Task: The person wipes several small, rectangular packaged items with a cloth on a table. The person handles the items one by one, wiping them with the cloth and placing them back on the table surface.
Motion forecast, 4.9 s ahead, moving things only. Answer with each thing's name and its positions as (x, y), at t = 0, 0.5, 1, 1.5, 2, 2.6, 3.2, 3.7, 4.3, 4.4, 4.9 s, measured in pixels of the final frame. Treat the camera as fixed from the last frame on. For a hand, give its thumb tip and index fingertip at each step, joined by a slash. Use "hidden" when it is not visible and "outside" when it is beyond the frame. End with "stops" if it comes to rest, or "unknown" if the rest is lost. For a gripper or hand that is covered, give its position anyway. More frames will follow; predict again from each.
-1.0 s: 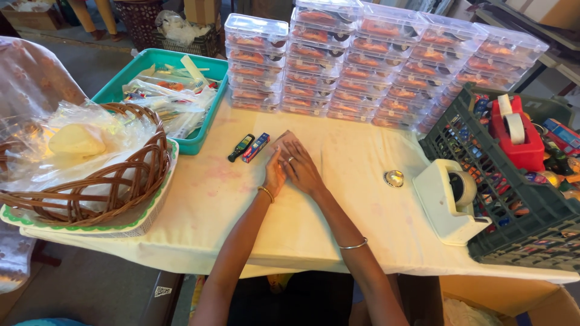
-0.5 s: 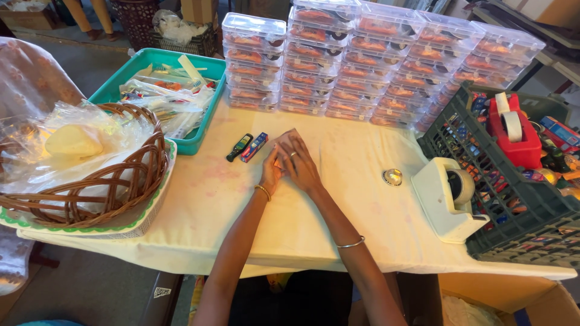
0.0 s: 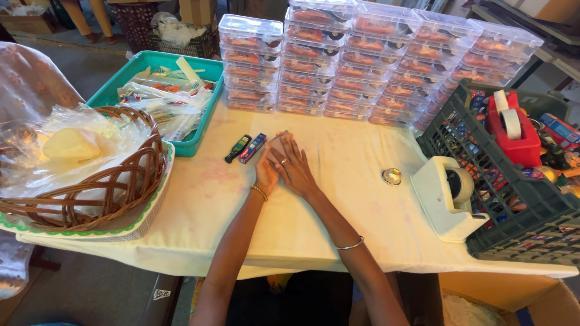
small pinkish-brown cloth: (277, 144) (294, 153) (275, 146) (290, 154) (296, 143) (288, 154) (272, 145) (286, 159) (283, 158) (288, 156) (275, 149)
small orange packet: hidden (288, 172) (285, 138) (286, 174) (282, 152) (282, 177) (281, 176) (279, 175) (281, 177) (281, 177) hidden
left hand: (265, 146)/(277, 139) (288, 153)/(294, 161) (257, 147)/(271, 141) (295, 162)/(296, 159) (286, 161)/(278, 145) (269, 151)/(289, 150) (254, 147)/(272, 146) (261, 150)/(286, 155) (268, 150)/(285, 155) (269, 149)/(286, 162) (251, 146)/(276, 143)
right hand: (275, 165)/(271, 148) (295, 151)/(294, 144) (272, 164)/(269, 146) (289, 150)/(294, 147) (295, 143)/(300, 141) (286, 152)/(291, 134) (268, 172)/(262, 159) (281, 159)/(283, 144) (280, 157)/(282, 150) (285, 152)/(287, 151) (267, 163)/(268, 144)

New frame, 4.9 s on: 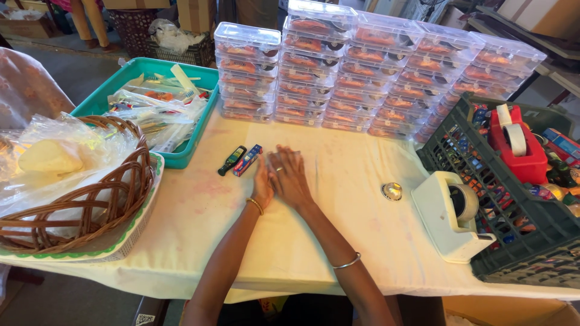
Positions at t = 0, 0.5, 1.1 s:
left hand: (255, 156)/(280, 153) (258, 154)/(287, 155) (267, 158)/(289, 160)
right hand: (271, 173)/(272, 153) (274, 175)/(274, 158) (287, 164)/(286, 153)

